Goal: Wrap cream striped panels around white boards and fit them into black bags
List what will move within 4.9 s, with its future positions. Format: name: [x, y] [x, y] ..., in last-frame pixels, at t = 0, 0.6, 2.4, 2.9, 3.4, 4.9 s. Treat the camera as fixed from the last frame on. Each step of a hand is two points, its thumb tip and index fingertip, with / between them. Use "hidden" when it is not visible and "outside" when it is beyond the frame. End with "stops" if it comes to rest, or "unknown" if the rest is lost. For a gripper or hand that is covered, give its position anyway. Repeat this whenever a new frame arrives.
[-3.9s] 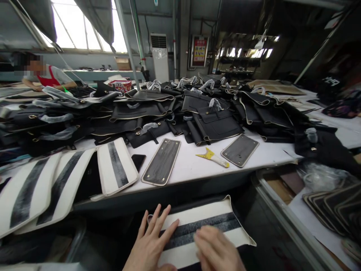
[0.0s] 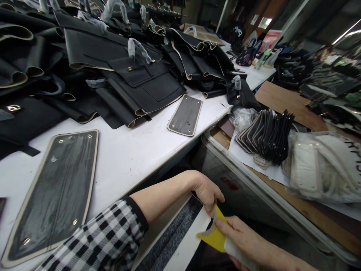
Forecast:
yellow forked scraper tool: [221, 240] [211, 249] hidden hidden [198, 179] [199, 180]
black bag with cream striped bottom: [172, 237] [163, 261] [178, 230] [177, 234] [176, 238] [179, 240]
left hand: [210, 218]/[225, 202] [229, 224]/[217, 203] [185, 183]/[183, 175] [188, 190]/[183, 179] [191, 192]/[185, 178] [189, 191]/[189, 190]
right hand: [213, 220]/[216, 243] [205, 217]/[201, 251] unknown

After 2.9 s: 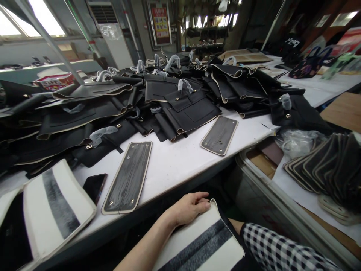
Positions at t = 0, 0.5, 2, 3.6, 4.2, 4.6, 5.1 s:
yellow forked scraper tool: hidden [224, 197] [223, 199] [129, 249] [112, 260] [114, 255] [115, 258]
black bag with cream striped bottom: [199, 245] [197, 248] [200, 250] outside outside outside outside
left hand: [213, 205]/[210, 195] [215, 209]/[212, 195] [214, 207]/[214, 208] outside/[138, 262] [113, 257]/[126, 248] outside outside

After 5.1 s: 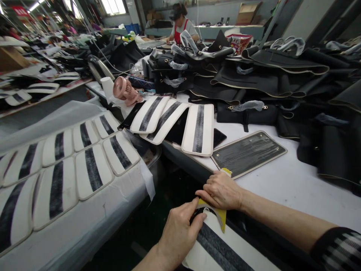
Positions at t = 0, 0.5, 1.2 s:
yellow forked scraper tool: [217, 203] [220, 212] [230, 225]
black bag with cream striped bottom: [226, 250] [230, 257] [237, 265]
left hand: [204, 214]/[205, 201] [204, 215]/[206, 205] [212, 204]/[218, 205]
right hand: [198, 193]/[210, 195] [201, 197]/[214, 203] [213, 204]/[223, 216]

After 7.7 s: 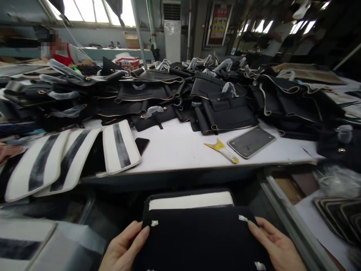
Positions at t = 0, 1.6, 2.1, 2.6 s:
black studded base panel with grey back: [200, 241] [194, 210] [192, 210] [192, 216]

